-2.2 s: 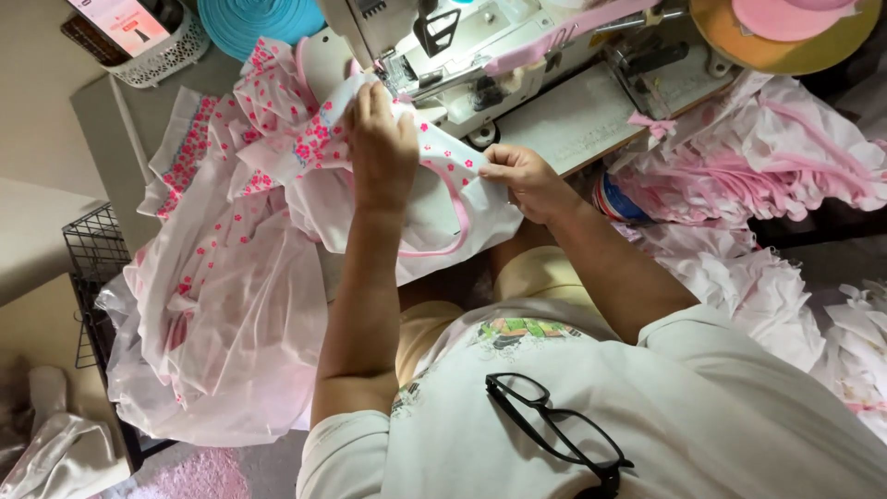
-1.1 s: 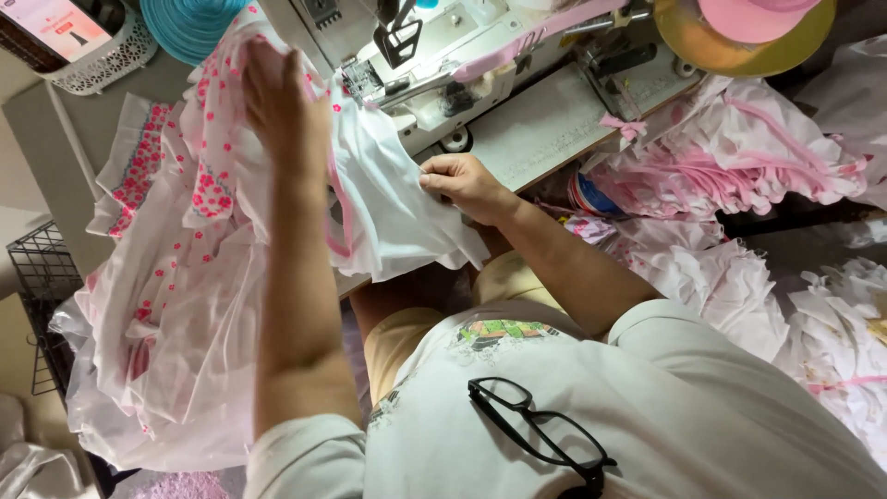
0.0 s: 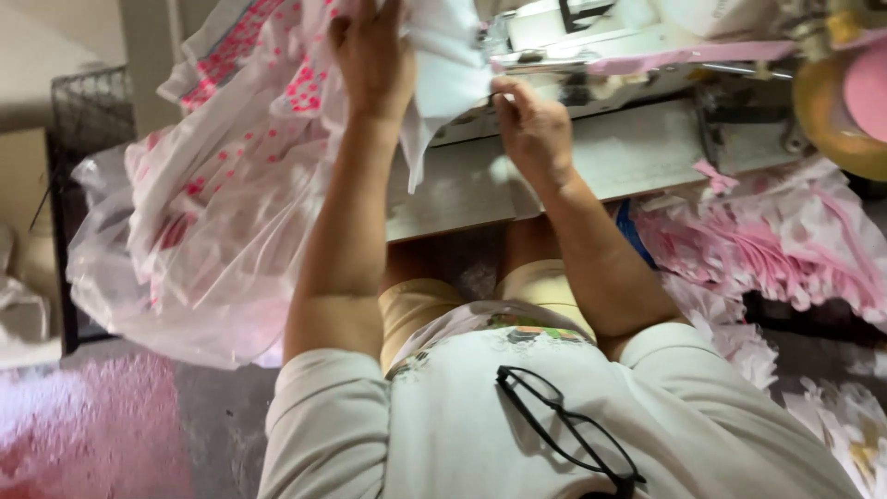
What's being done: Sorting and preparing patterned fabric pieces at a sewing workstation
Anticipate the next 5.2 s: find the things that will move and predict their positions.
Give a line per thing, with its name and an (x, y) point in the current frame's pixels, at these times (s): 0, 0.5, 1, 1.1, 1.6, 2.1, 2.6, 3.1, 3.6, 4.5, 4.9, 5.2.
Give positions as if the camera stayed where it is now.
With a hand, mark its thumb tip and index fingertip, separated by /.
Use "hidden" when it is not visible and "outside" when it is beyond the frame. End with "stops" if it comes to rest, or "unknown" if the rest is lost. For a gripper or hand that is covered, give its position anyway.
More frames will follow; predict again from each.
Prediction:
white fabric piece with pink flowers: (409, 69) (384, 79) stops
white fabric piece with pink flowers: (236, 208) (236, 208) (250, 178) (239, 181) (224, 183) (250, 182) (268, 196) (365, 193) (369, 194) (444, 147) (444, 129) (454, 139)
left hand: (397, 41)/(401, 17) (269, 139)/(269, 141) (320, 202)/(316, 193) (291, 172)/(283, 156) (110, 127)/(81, 125) (175, 191)/(169, 133) (227, 222)/(236, 218) (315, 235)/(297, 204) (298, 208)/(290, 208) (469, 108)/(495, 87) (493, 115)/(495, 75) (502, 99)/(490, 53)
right hand: (497, 95)/(493, 85) (354, 110)/(355, 88) (370, 179)/(358, 152) (367, 206)/(346, 184) (281, 162)/(291, 147) (238, 75)/(201, 38) (308, 176)/(313, 177) (415, 168)/(428, 165) (428, 181)/(425, 160) (507, 182)/(509, 167) (517, 195)/(513, 175) (531, 182)/(525, 190)

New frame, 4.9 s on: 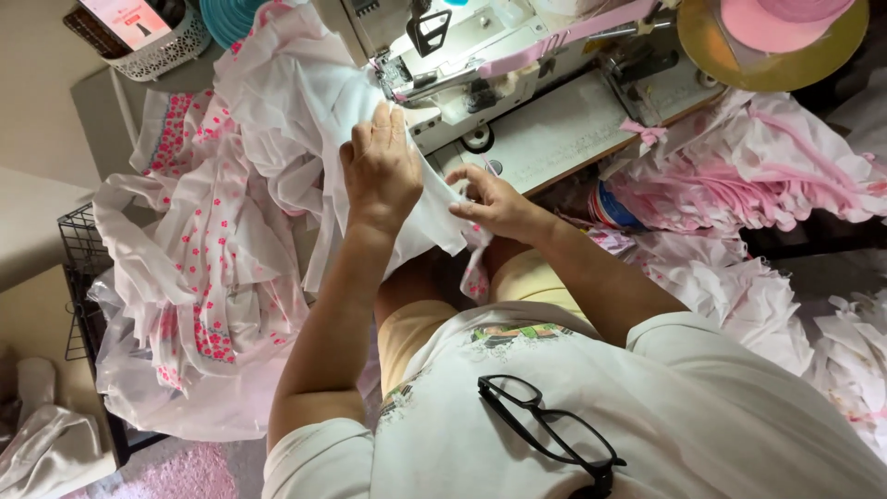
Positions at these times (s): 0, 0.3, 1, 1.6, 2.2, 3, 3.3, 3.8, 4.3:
white fabric piece with pink flowers: (374, 166) (388, 172) (365, 116) (394, 143) (384, 146) (332, 109) (312, 106) (287, 83) (286, 83)
left hand: (408, 142)/(397, 108) (413, 126)/(387, 91) (307, 92)/(281, 50) (417, 242)/(430, 238) (388, 242)/(396, 219) (331, 87)/(326, 61) (381, 123)/(367, 86) (313, 67)/(323, 63) (353, 70)/(340, 74)
right hand: (453, 205)/(446, 188) (464, 190)/(462, 198) (429, 159)/(436, 170) (558, 165)/(558, 171) (438, 167)/(439, 181) (425, 155)/(423, 161) (422, 147)/(412, 124) (408, 137)/(398, 110) (462, 204)/(451, 189)

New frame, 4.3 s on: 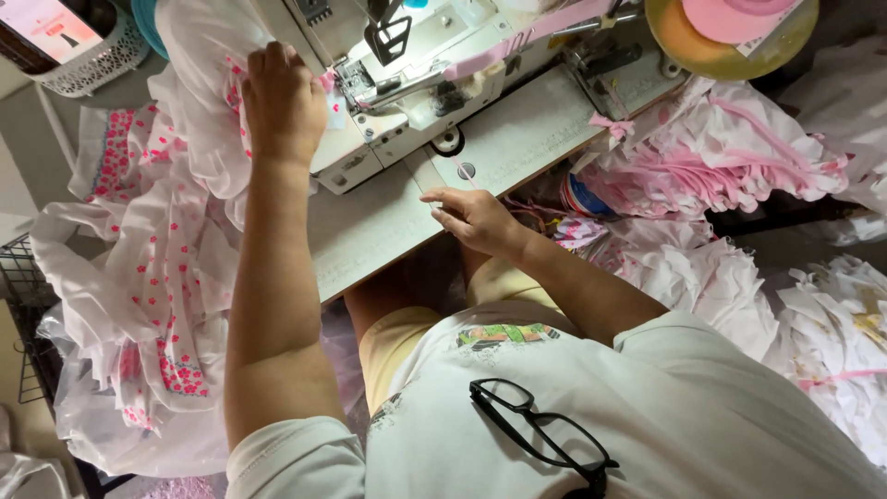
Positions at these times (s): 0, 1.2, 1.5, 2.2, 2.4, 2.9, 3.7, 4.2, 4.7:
white fabric piece with pink flowers: (236, 97) (277, 309) (258, 305) (234, 250) (237, 228) (272, 203) (326, 196) (330, 204) (355, 195)
left hand: (309, 80)/(294, 85) (159, 368)/(164, 347) (143, 371)/(153, 350) (215, 278)/(237, 249) (202, 288)/(231, 257) (255, 159)/(249, 148) (339, 154)/(340, 125) (357, 163)/(347, 131) (363, 132)/(344, 116)
right hand: (434, 215)/(422, 199) (381, 202)/(384, 202) (358, 237)/(341, 240) (201, 228)/(194, 216) (310, 270)/(309, 266) (346, 241)/(352, 238) (388, 198)/(376, 185) (406, 204)/(399, 203) (444, 171)/(451, 182)

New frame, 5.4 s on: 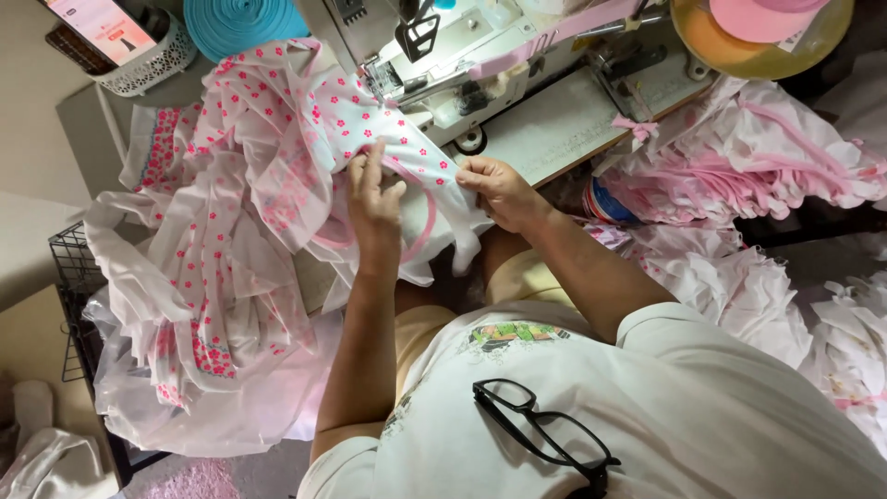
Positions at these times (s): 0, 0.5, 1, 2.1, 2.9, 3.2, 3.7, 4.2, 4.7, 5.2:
white fabric piece with pink flowers: (360, 159) (365, 165) (360, 171) (304, 179) (279, 164) stops
white fabric piece with pink flowers: (201, 277) (201, 277) (201, 277) (201, 277) (203, 263) (193, 291) (204, 327) (316, 267) (324, 257) (327, 258)
left hand: (401, 185)/(380, 139) (346, 100)/(332, 66) (414, 239)/(412, 231) (201, 190)/(173, 166) (157, 259)/(129, 263) (59, 338)/(44, 312) (67, 299)/(72, 266) (244, 166)/(240, 143) (299, 294)/(266, 275) (311, 306)/(293, 279)
right hand: (454, 179)/(458, 185) (433, 186)/(440, 191) (441, 178)/(440, 172) (354, 256)/(327, 230) (227, 250)/(240, 247) (213, 227)/(215, 199) (316, 328)/(338, 329) (384, 281)/(387, 279) (400, 249)/(398, 246) (392, 259)/(381, 236)

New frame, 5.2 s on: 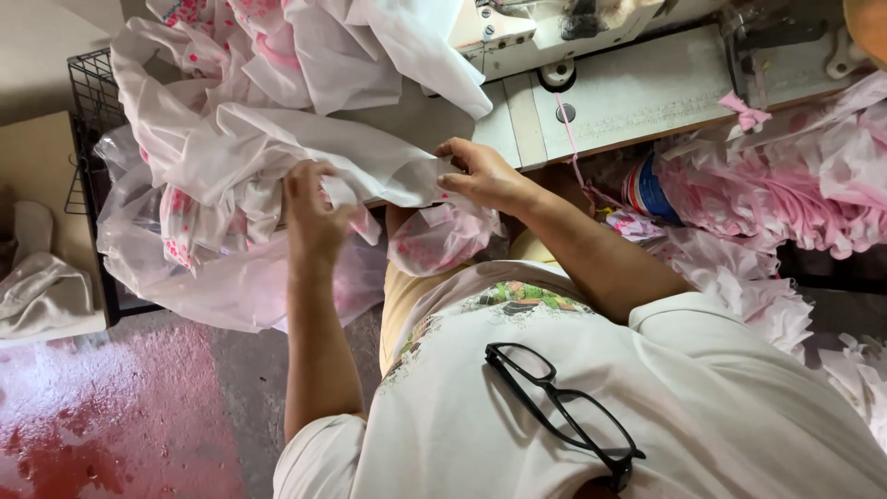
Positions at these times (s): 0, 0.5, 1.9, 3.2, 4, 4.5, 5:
white fabric piece with pink flowers: (363, 164) (366, 170) (454, 32) (460, 51) (449, 45) outside outside
left hand: (342, 208)/(331, 172) (304, 115)/(300, 98) (444, 99)/(445, 80) (460, 187)/(471, 183) (437, 85)/(440, 57) outside outside
right hand: (438, 183)/(432, 155) (463, 197)/(453, 194) (523, 109)/(520, 120) (584, 147)/(575, 136) (511, 87)/(507, 104) (502, 86)/(498, 81) (500, 36)/(496, 17)

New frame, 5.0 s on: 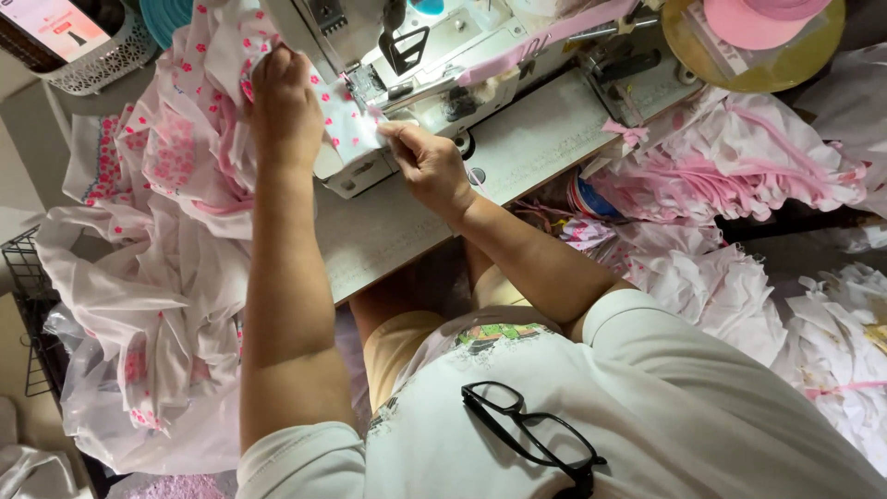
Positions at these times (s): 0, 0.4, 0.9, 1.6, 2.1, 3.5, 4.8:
white fabric piece with pink flowers: (270, 83) (272, 111) (417, 197) (293, 238) (343, 210) (333, 163) (345, 174)
left hand: (303, 76)/(301, 58) (270, 161)/(278, 144) (365, 249)/(357, 221) (328, 309)/(326, 276) (355, 166)/(350, 132) (329, 120)/(313, 82) (352, 252)/(356, 240)
right hand: (389, 142)/(380, 128) (410, 173)/(395, 148) (490, 196)/(494, 199) (370, 273)/(361, 252) (418, 224)/(420, 229) (406, 181)/(408, 187) (433, 197)/(424, 179)

